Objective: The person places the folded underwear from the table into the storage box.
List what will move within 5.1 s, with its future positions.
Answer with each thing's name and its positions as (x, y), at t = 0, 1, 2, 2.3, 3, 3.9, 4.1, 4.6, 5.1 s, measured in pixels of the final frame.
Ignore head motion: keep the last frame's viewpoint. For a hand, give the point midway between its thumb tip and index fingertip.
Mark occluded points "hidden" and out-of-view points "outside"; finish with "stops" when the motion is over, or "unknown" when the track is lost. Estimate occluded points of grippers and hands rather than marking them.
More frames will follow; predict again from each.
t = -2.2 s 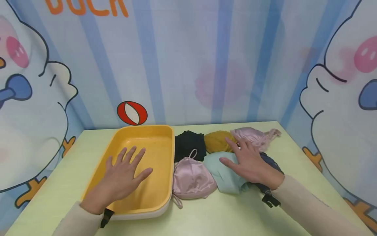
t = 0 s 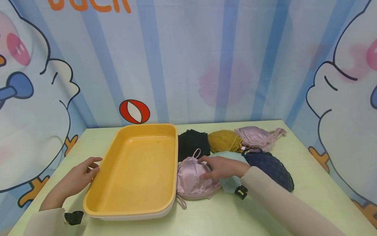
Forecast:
pink satin bra: (196, 178) (196, 178) (197, 166) (197, 153) (173, 112) (120, 119) (126, 141) (135, 175) (143, 184)
right hand: (197, 166) (194, 167) (199, 156) (203, 146) (192, 114) (152, 121) (150, 139) (147, 166) (150, 171)

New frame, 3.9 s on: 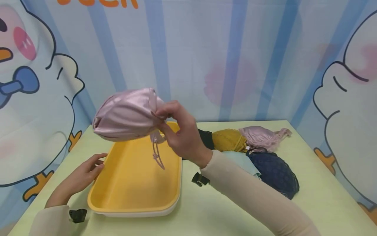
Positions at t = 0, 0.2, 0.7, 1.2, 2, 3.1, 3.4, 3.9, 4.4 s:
pink satin bra: (128, 116) (132, 138) (140, 173) (147, 182) (140, 193) stops
right hand: (159, 119) (156, 136) (152, 163) (154, 168) (153, 181) (172, 160) (183, 153) (202, 148) (219, 147)

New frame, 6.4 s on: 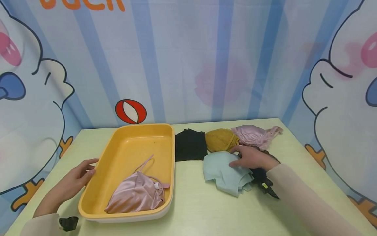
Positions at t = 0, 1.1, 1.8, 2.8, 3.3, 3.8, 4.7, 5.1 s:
mint green bra: (227, 172) (222, 174) (217, 169) (217, 175) (213, 183) (208, 188) (203, 152) (198, 132)
navy lace bra: (262, 175) (262, 175) (264, 169) (251, 168) (238, 172) stops
right hand: (226, 156) (221, 158) (219, 156) (216, 157) (209, 166) (205, 171) (211, 138) (211, 124)

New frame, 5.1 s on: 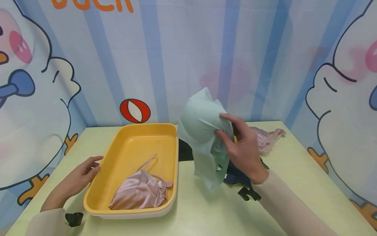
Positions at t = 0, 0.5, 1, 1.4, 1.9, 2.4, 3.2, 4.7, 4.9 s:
mint green bra: (204, 130) (188, 107) (160, 110) (143, 141) (132, 172) (136, 186) stops
right hand: (216, 124) (202, 107) (176, 113) (159, 140) (146, 163) (148, 173) (158, 162) (220, 151) (228, 150)

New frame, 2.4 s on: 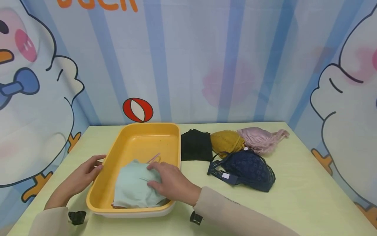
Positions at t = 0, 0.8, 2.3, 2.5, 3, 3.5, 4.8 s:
right hand: (151, 172) (161, 162) (223, 151) (231, 150) (247, 149) (253, 152) (246, 157)

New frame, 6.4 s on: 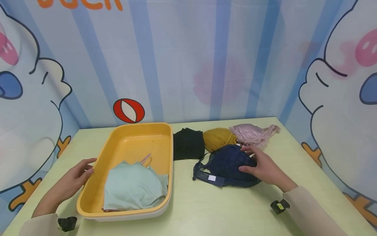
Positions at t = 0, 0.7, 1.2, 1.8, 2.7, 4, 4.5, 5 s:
navy lace bra: (233, 165) (233, 166) (231, 159) (228, 138) (183, 119) (128, 180) (131, 184) (132, 183)
right hand: (235, 156) (238, 158) (234, 155) (233, 142) (194, 124) (134, 166) (146, 172) (149, 165)

